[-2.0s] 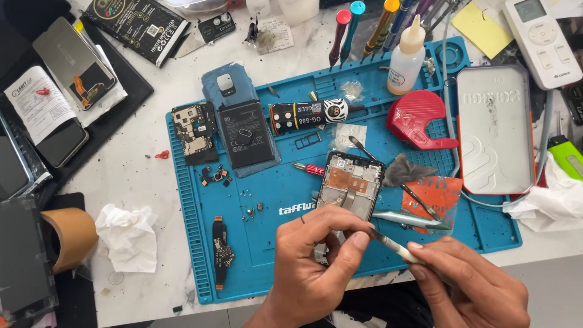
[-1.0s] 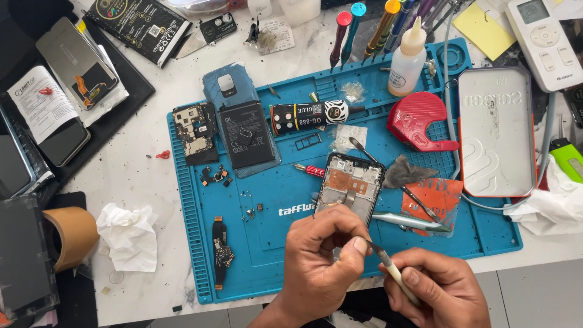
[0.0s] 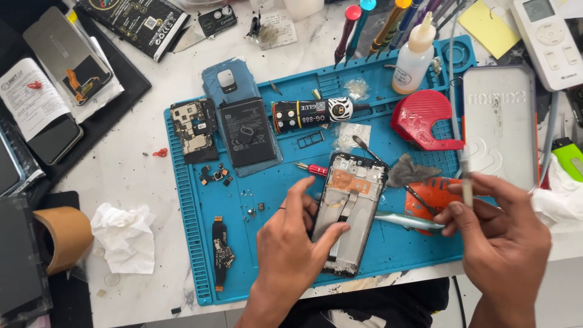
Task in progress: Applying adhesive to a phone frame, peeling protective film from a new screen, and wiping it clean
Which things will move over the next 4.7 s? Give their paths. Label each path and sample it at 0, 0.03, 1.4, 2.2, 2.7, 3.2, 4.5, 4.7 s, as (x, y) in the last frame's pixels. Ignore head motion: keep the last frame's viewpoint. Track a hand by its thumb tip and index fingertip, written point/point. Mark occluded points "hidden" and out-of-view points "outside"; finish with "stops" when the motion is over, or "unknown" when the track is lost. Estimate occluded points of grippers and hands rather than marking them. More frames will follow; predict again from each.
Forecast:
smartphone frame with black screen: (350, 214) (348, 216) (327, 239) (337, 236) (331, 240) (299, 230) (305, 232) (348, 207)
white-handled craft knife: (467, 190) (462, 193) (455, 188) stops
left hand: (347, 225)/(311, 181) (347, 227)/(315, 185) (330, 261)/(341, 198) (361, 279)/(321, 196) (299, 255)/(354, 201) (252, 238)/(329, 196) (262, 243)/(338, 201) (286, 237)/(286, 196)
right hand: (456, 200)/(473, 177) (455, 197)/(467, 179) (342, 324)/(339, 288) (344, 311)/(359, 272) (378, 280)/(361, 250) (391, 253)/(378, 243) (336, 298)/(349, 286) (380, 275)/(405, 262)

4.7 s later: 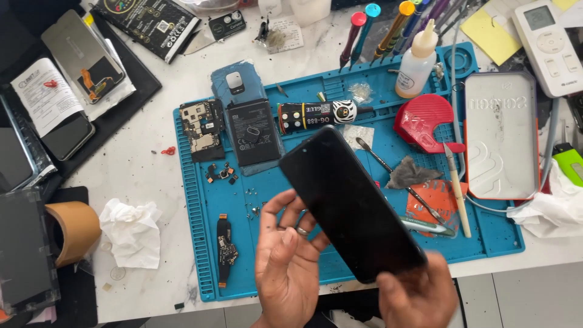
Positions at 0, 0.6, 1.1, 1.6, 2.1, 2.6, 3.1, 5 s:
smartphone frame with black screen: (352, 206) (271, 224) (306, 247) (297, 252) (304, 252) (299, 248) (296, 251) (314, 248)
needle-tip squeeze bottle: (416, 67) (416, 67) (412, 61) (480, 228) (445, 252) (441, 248) (441, 248) hidden
left hand: (291, 232)/(291, 193) (232, 233)/(286, 174) (255, 228)/(336, 201) (243, 246)/(332, 205) (252, 249)/(306, 187) (246, 253)/(303, 184) (245, 265)/(298, 189) (265, 257)/(314, 189)
right hand: (382, 274)/(407, 261) (378, 255)/(370, 246) (400, 85)/(429, 49) (484, 213)/(465, 208) (478, 281)/(467, 234) (470, 274)/(452, 224) (462, 282)/(452, 227) unknown

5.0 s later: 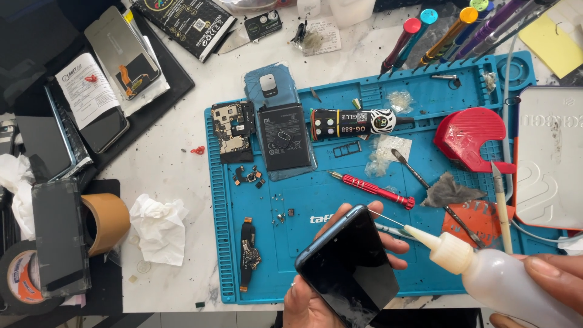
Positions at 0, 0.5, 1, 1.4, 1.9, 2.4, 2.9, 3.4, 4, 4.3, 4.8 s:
smartphone frame with black screen: (348, 269) (333, 255) (336, 257) (340, 249) (346, 254) (344, 257) (361, 288) (373, 298) (377, 291) stops
needle-tip squeeze bottle: hidden outside (456, 78) stops
thin orange plastic card: (472, 224) (472, 224) (472, 224) (467, 221) (484, 222) (497, 199) (538, 284) (512, 301) (474, 300) (469, 296) (465, 291)
small gray cloth: (450, 192) (450, 192) (450, 192) (450, 192) (456, 197) (475, 173) (437, 193) stops
left hand: (298, 275)/(348, 204) (282, 237)/(329, 193) (290, 237)/(334, 198) (296, 229)/(338, 197) (304, 234)/(344, 201) (297, 240)/(340, 199) (320, 273)/(408, 254) (372, 276)/(440, 267) (387, 268)/(395, 258) (356, 293)/(400, 252) (366, 288)/(398, 255)

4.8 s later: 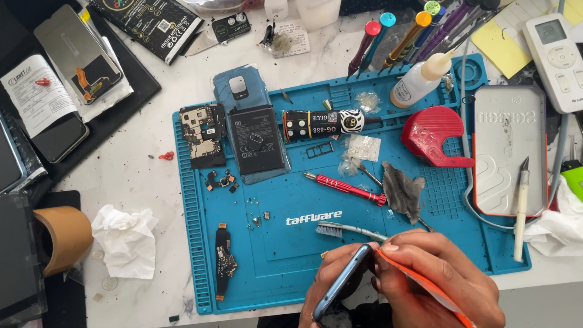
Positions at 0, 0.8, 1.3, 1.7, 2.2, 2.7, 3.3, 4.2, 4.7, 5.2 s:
smartphone frame with black screen: (348, 287) (310, 271) (327, 275) (341, 288) (356, 298) (356, 300) (361, 296) (360, 297) (357, 300) (350, 307)
white-handled craft knife: (521, 210) (521, 210) (538, 188) outside (475, 308) (463, 317) (464, 316) (509, 305) (530, 310) (549, 300)
thin orange plastic card: (426, 285) (455, 203) (453, 193) stops
left hand: (338, 289)/(369, 253) (264, 261)/(323, 224) (278, 263)/(346, 229) (288, 272)/(365, 241) (310, 297)/(382, 254) (305, 305)/(374, 260) (336, 288)/(384, 265) (329, 299)/(395, 289) (319, 297)/(393, 278) (308, 300)/(369, 292)
right hand: (377, 257)/(385, 251) (423, 219)/(463, 187) (525, 196)/(543, 178) (553, 327)/outside (418, 300)/(454, 298) (402, 299)/(429, 300) (398, 294)/(412, 289) (411, 276)/(427, 275) (421, 283)/(436, 281) (440, 307)/(453, 293)

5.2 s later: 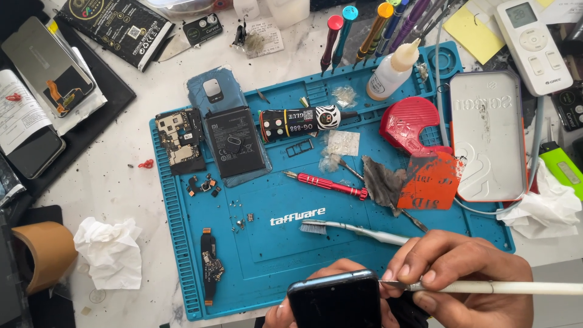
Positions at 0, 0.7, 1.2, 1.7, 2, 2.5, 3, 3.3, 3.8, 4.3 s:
smartphone frame with black screen: (335, 302) (334, 296) (318, 265) (326, 270) (329, 275) (337, 258) (334, 248) (333, 241) (325, 231) (327, 242)
white-handled craft knife: (483, 288) (492, 273) (486, 297) (494, 308) (497, 318) (453, 323) (434, 320) (420, 316) (399, 312) (480, 293)
left hand: (293, 299)/(354, 286) (282, 273)/(361, 262) (263, 259)/(332, 237) (378, 308)/(330, 278) (374, 298)/(330, 292) (377, 269)/(330, 266) (371, 257)/(327, 258) (368, 246)/(328, 259) (364, 252)/(325, 242) (366, 249)/(324, 253)
right hand: (415, 298)/(426, 283) (425, 288)/(433, 277) (403, 293)/(418, 284) (412, 308)/(422, 300) (411, 318)/(419, 306) (402, 301)/(417, 294) (386, 294)/(408, 290) (383, 295)/(401, 286) (360, 286)/(373, 269) (389, 260)/(404, 264)

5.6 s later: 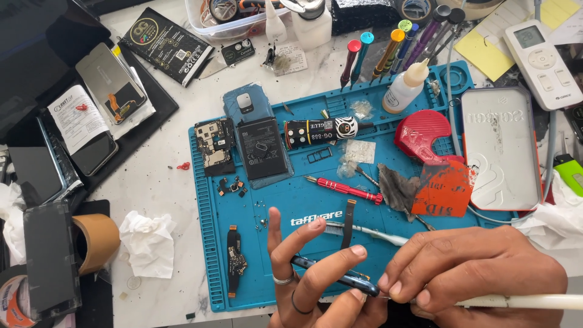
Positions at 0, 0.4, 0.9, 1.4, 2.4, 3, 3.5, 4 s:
smartphone frame with black screen: (337, 276) (342, 279) (349, 284) (351, 287) (359, 291) (363, 289) (358, 290) (363, 289)
white-handled craft knife: (496, 302) (497, 305) (391, 306) (381, 308) (381, 313) hidden hidden hidden
left hand: (377, 291)/(354, 306) (374, 287)/(361, 306) (372, 281)/(361, 305) (362, 276)/(369, 292) (373, 282)/(374, 306) (378, 281)/(379, 301) (362, 284)/(361, 287) (396, 297)/(377, 306)
right hand: (421, 307)/(424, 303) (423, 314)/(418, 308) outside/(416, 317) outside/(394, 314) outside/(388, 318) outside/(388, 323) outside/(390, 320) outside

